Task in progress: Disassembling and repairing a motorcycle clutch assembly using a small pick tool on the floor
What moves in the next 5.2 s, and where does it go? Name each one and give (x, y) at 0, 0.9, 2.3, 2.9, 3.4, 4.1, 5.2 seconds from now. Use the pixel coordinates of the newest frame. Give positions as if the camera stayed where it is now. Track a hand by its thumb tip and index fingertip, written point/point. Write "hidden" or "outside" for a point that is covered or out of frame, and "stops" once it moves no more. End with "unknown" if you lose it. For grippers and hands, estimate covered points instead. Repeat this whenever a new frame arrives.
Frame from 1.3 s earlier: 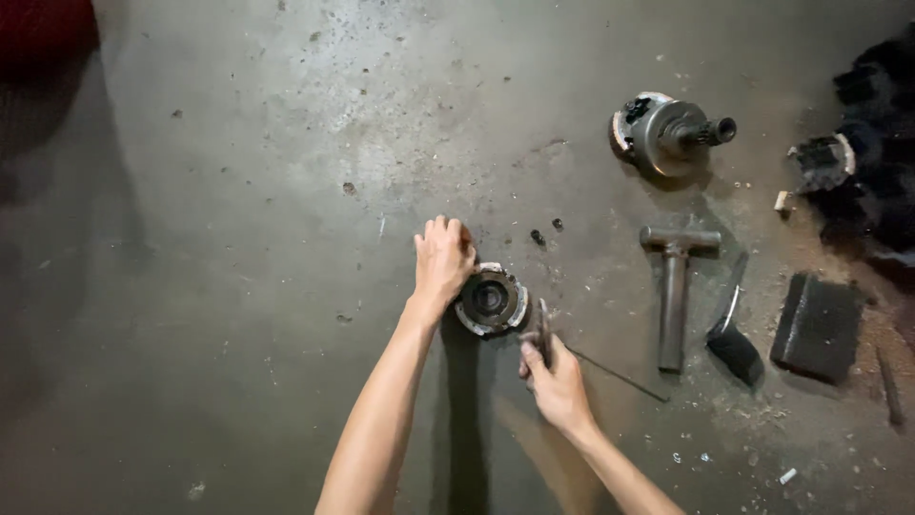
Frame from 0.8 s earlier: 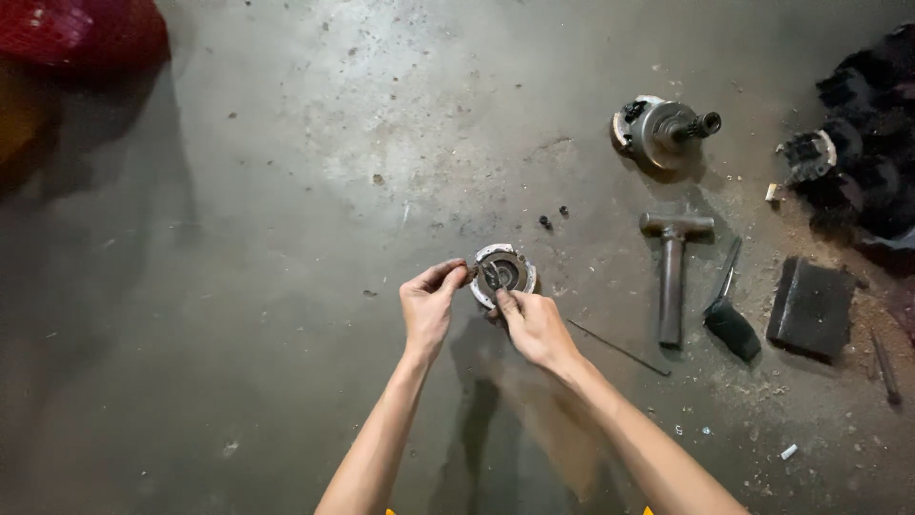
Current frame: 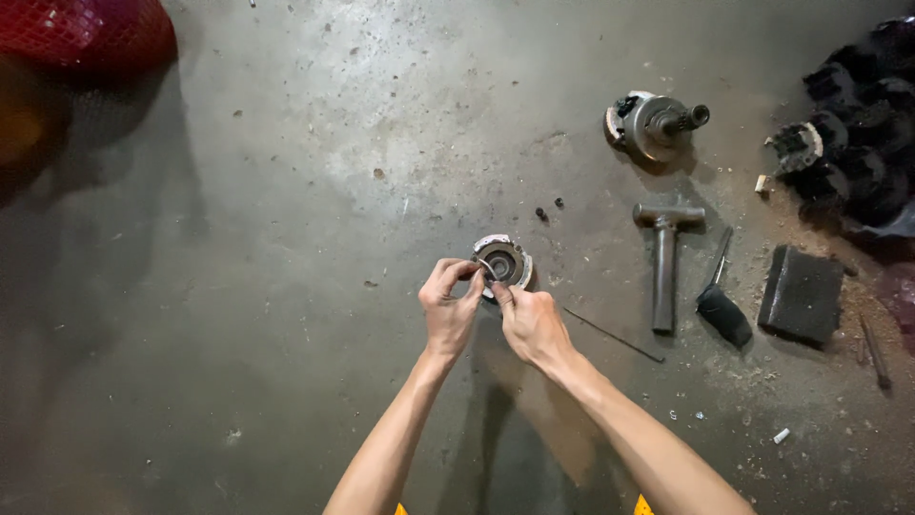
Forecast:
small metal pliers: (495, 282) (585, 315) (545, 304) (542, 306) (538, 306) (540, 307) (556, 315)
left hand: (480, 271)/(478, 269) (542, 290)/(498, 234) (441, 268)/(438, 250) (459, 286)/(450, 282) (505, 281)/(505, 278) (515, 284)/(515, 284) (518, 302)/(518, 282)
right hand: (497, 287)/(508, 318) (581, 327)/(582, 346) (537, 316)/(545, 339) (532, 318)/(542, 339) (531, 319)/(539, 336) (534, 323)/(541, 334) (555, 339)/(566, 341)

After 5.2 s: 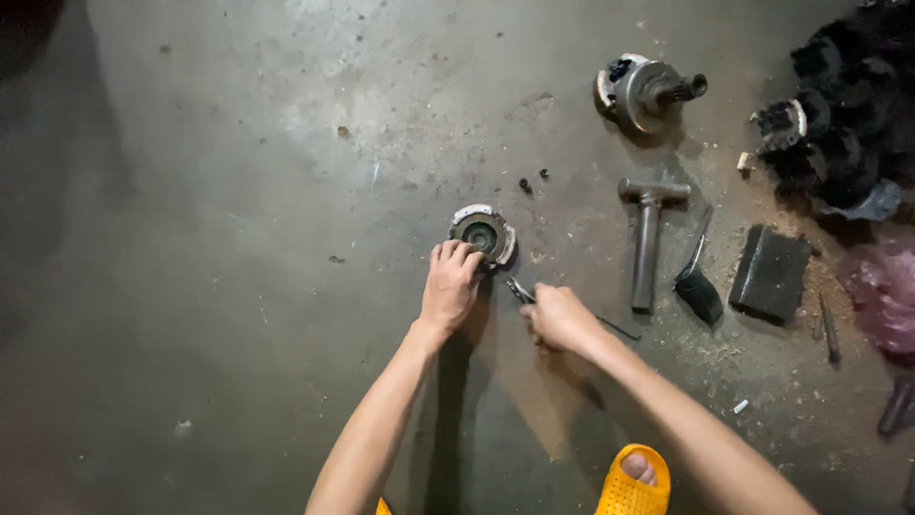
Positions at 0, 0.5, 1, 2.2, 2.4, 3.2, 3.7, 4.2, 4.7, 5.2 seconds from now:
round clutch shoe assembly: (482, 237) (494, 243) (494, 245) (495, 245) (495, 244) (494, 246) (494, 246) (500, 250) stops
small metal pliers: (522, 293) (527, 284) (531, 276) (534, 285) (535, 285) (541, 288) (540, 286) (544, 272) (517, 285) hidden
left hand: (482, 278)/(483, 257) (483, 276)/(492, 268) (484, 274)/(495, 269) (485, 278)/(496, 271) (485, 275)/(496, 270) (486, 277)/(496, 273) (486, 279)/(497, 273) (472, 280)/(481, 268) (472, 301)/(482, 278) (418, 308)/(424, 276)
right hand: (521, 319)/(531, 320) (521, 275)/(535, 292) (508, 290)/(534, 293) (519, 282)/(542, 299) (516, 281)/(547, 286) (519, 283)/(546, 291) (521, 281)/(543, 281) (542, 283)/(548, 287) (524, 299)/(529, 297) (494, 293)/(495, 231)

